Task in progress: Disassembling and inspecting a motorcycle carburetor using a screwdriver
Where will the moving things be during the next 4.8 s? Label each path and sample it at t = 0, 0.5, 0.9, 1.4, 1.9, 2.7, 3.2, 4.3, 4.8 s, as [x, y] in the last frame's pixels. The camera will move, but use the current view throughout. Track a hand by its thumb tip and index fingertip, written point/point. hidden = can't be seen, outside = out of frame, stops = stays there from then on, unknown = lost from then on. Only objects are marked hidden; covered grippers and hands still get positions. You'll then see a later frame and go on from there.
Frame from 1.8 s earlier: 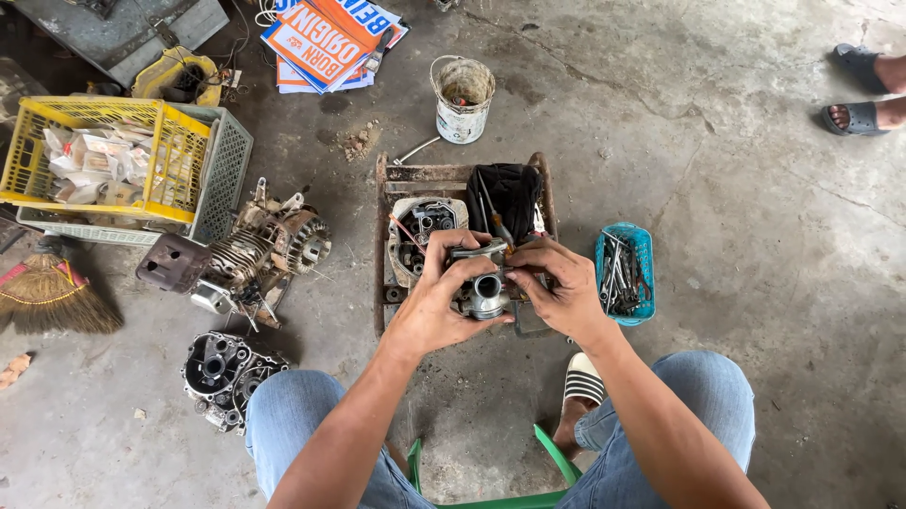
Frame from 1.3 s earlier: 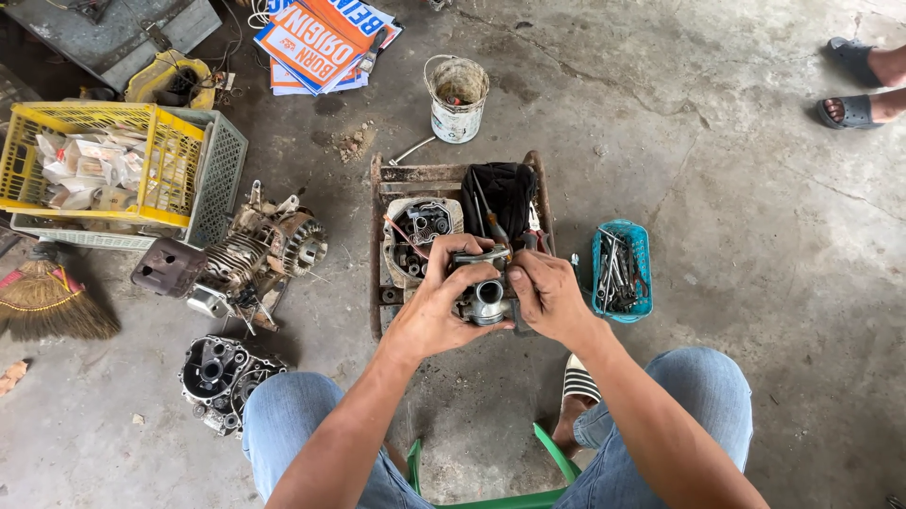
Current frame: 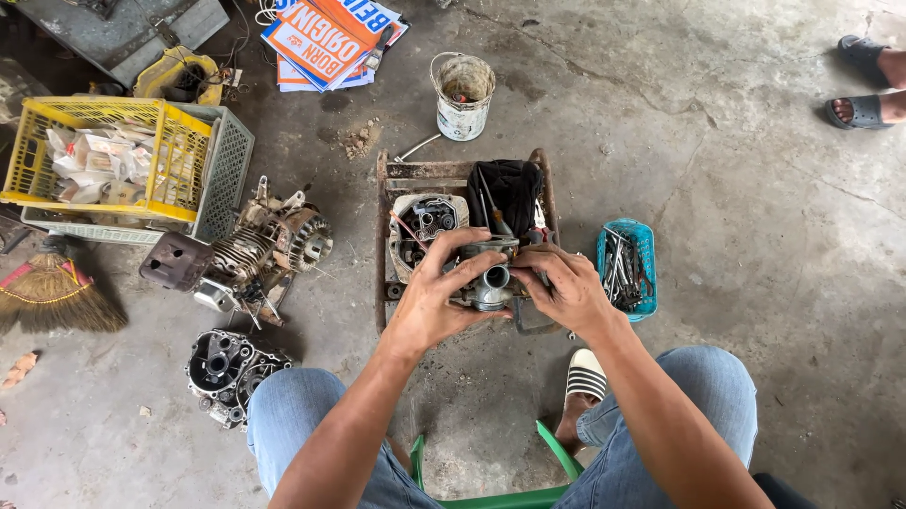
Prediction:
silver metal carburetor: [488, 274] [479, 268] [481, 261] [476, 261] [447, 224] [417, 215] [402, 225] [400, 218] [418, 227]
red and black handled screwdriver: hidden hidden hidden hidden [490, 249] [493, 245] [514, 245] [510, 246] [501, 234]
left hand: [509, 315]/[505, 258] [499, 309]/[491, 251] [502, 299]/[496, 246] [499, 299]/[488, 243] [476, 267]/[441, 196] [396, 226]/[394, 196] [391, 217]/[374, 202] [402, 209]/[377, 200] [403, 223]/[400, 206]
right hand: [516, 263]/[514, 259] [509, 260]/[506, 253] [510, 241]/[503, 253] [511, 255]/[515, 236] [519, 219]/[533, 206] [483, 269]/[506, 260] [525, 265]/[516, 240] [496, 271]/[510, 250] [498, 252]/[513, 238]

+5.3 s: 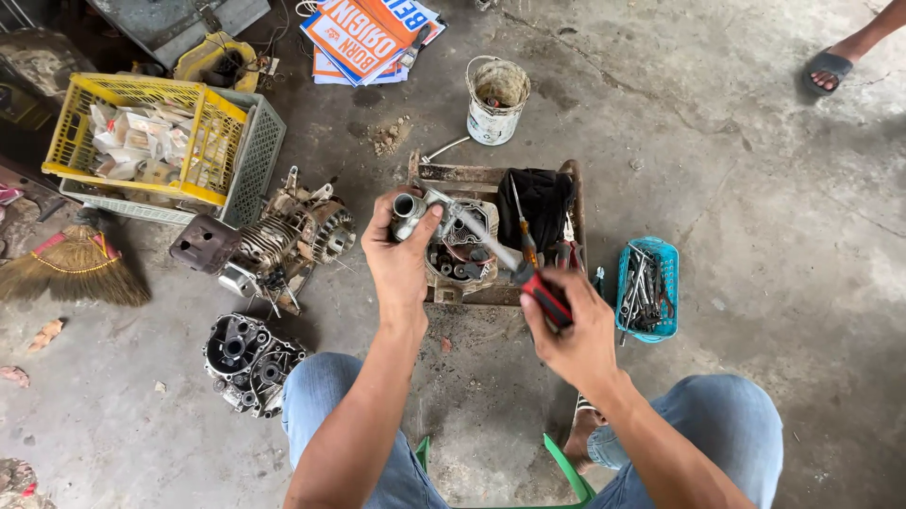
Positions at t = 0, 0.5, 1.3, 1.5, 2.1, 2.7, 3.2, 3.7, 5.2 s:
silver metal carburetor: [423, 215] [443, 218] [448, 217] [445, 215] [446, 215] [445, 215] [452, 219] [467, 231] [455, 234]
red and black handled screwdriver: [528, 280] [541, 299] [544, 296] [547, 296] [545, 296] [547, 296] [547, 300] [556, 315] [549, 302]
left hand: [449, 210]/[425, 199] [467, 215]/[444, 204] [471, 216]/[446, 205] [468, 216]/[444, 204] [468, 216]/[445, 205] [468, 216]/[446, 206] [473, 217]/[454, 207] [491, 231]/[479, 220] [478, 231]/[466, 223]
right hand: [531, 298]/[541, 275] [537, 318]/[546, 299] [545, 315]/[551, 298] [546, 314]/[553, 298] [545, 315]/[551, 299] [546, 315]/[551, 298] [545, 320]/[543, 313] [547, 332]/[569, 318] [541, 321]/[561, 305]

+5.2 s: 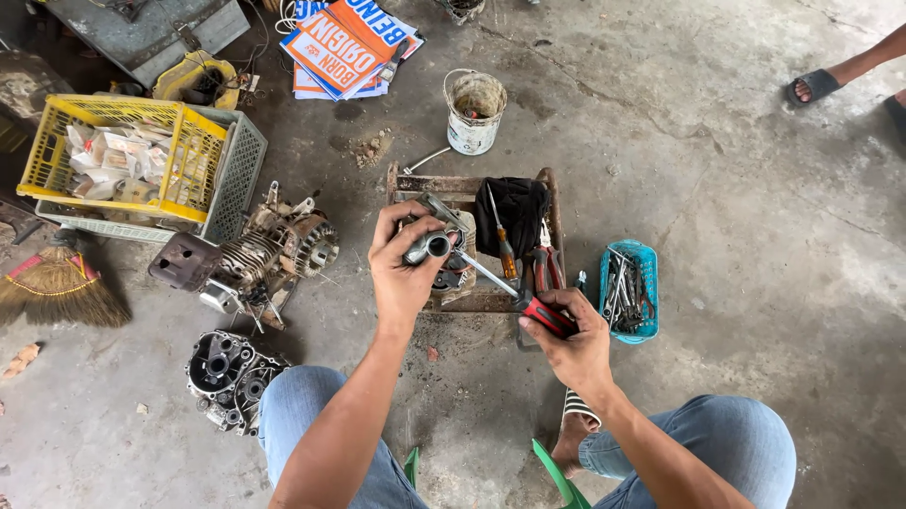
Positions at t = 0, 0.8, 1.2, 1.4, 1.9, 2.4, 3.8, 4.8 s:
silver metal carburetor: [433, 238] [434, 239] [433, 239] [435, 240] [437, 236] [436, 240] [409, 230] [433, 255]
red and black handled screwdriver: [527, 303] [520, 308] [520, 311] [519, 318] [528, 304] [521, 311] [469, 251] [484, 267]
left hand: [456, 235]/[444, 227] [457, 233]/[446, 225] [457, 236]/[447, 229] [458, 235]/[447, 228] [466, 245]/[445, 225] [468, 252]/[444, 221] [428, 234]/[411, 214] [383, 214]/[458, 229]
right hand: [522, 323]/[541, 306] [521, 326]/[528, 317] [536, 311]/[523, 333] [535, 312]/[525, 334] [527, 321]/[543, 307] [539, 314]/[525, 325] [460, 269]/[476, 268] [434, 301]/[465, 211]

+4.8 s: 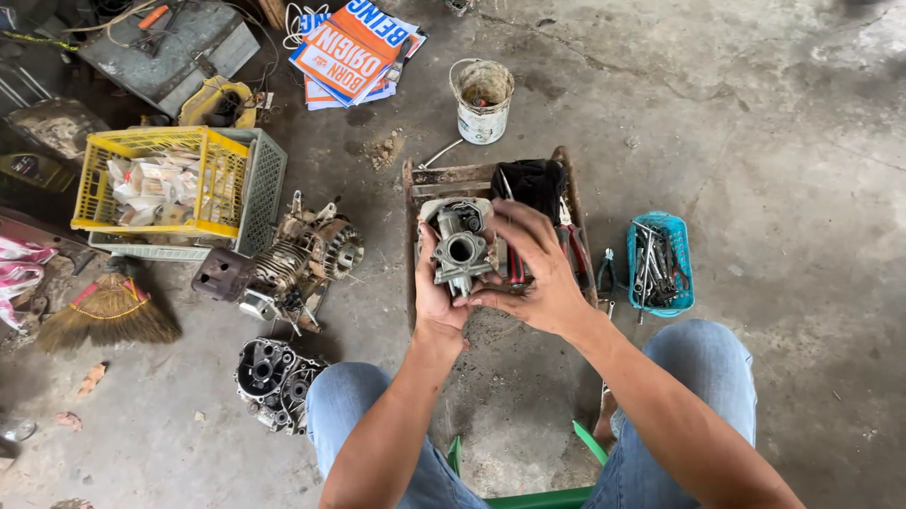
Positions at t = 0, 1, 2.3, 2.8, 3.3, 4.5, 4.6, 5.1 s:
silver metal carburetor: [462, 254] [474, 233] [409, 224] [406, 228] [409, 229] [427, 243] [442, 246] [467, 235]
small black carburetor lever: hidden hidden hidden hidden hidden [493, 221] [497, 220] [536, 225]
left hand: [410, 220]/[483, 227] [414, 220]/[488, 218] [382, 229]/[392, 207] [375, 231]/[398, 213] [377, 232]/[408, 218] [419, 255]/[402, 199] [449, 269]/[415, 196] [495, 271]/[434, 176]
right hand: [468, 300]/[490, 211] [481, 273]/[491, 215] [501, 219]/[508, 221] [489, 213]/[493, 176] [469, 225]/[466, 214] [501, 215]/[504, 216] [512, 219]/[511, 219] [556, 222]/[549, 220]

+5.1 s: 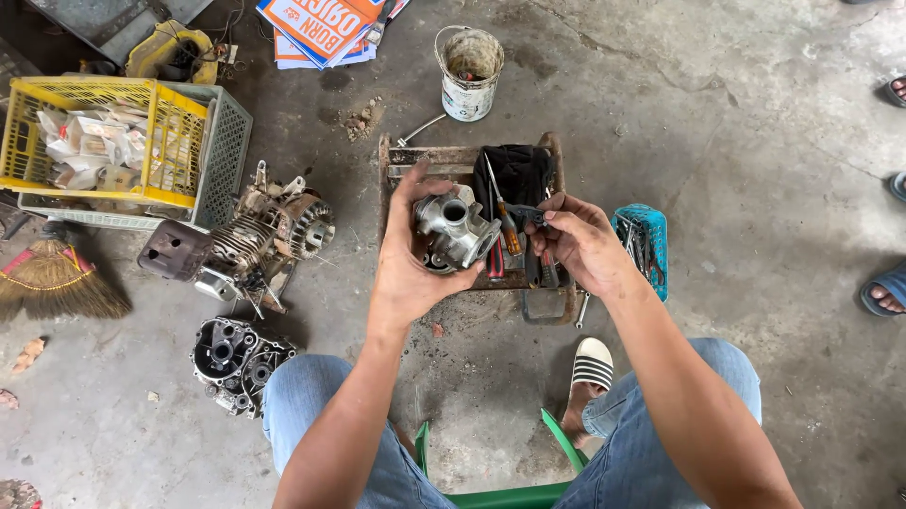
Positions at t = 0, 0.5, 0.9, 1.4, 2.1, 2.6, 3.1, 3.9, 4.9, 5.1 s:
silver metal carburetor: [454, 229] [445, 232] [456, 247] [435, 241] [434, 235] [443, 235] [462, 236] [466, 233] stops
small black carburetor lever: [528, 216] [549, 213] [547, 229] [522, 224] [515, 230] [529, 233] [534, 239] [531, 244] [512, 259] [507, 258]
left hand: [484, 269]/[420, 162] [477, 263]/[460, 213] [439, 274]/[441, 206] [389, 244]/[440, 211] [377, 214]/[441, 211] [424, 232]/[429, 204] [472, 261]/[444, 212] [481, 263]/[452, 215] [505, 272]/[466, 227] [490, 273]/[456, 225]
right hand: [549, 215]/[542, 212] [568, 225]/[547, 195] [549, 240]/[540, 214] [535, 221]/[520, 211] [529, 233]/[522, 220] [542, 217]/[531, 215] [497, 243]/[499, 226] [536, 230]/[533, 219] [510, 267]/[518, 250] [502, 264]/[531, 250]

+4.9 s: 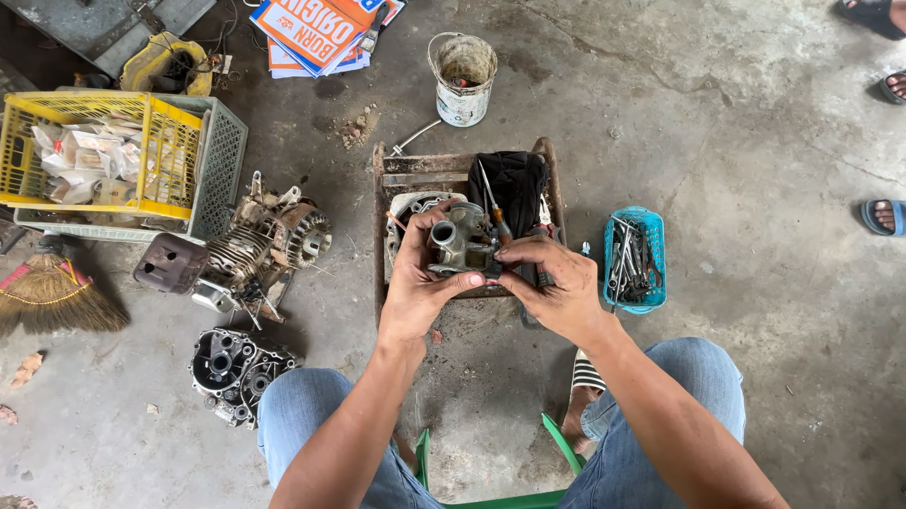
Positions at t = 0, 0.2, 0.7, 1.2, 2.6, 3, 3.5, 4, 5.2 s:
silver metal carburetor: [462, 242] [457, 243] [468, 256] [470, 258] [465, 259] [466, 255] [497, 275] [441, 279] [442, 279]
small black carburetor lever: [500, 264] [494, 264] [533, 242] [501, 266] [527, 242] [519, 253] [537, 236] [503, 276] [478, 315]
left hand: [492, 278]/[452, 234] [477, 279]/[443, 231] [454, 271]/[443, 220] [454, 272]/[446, 224] [437, 267]/[444, 222] [450, 274]/[446, 220] [481, 293]/[481, 243] [414, 257]/[434, 246] [420, 261]/[439, 255]
right hand: [498, 273]/[505, 255] [490, 270]/[518, 256] [529, 246]/[524, 235] [484, 280]/[490, 257] [526, 262]/[523, 256] [514, 275]/[517, 270] [534, 254]/[538, 244] [498, 296]/[502, 282] [482, 329]/[452, 297]

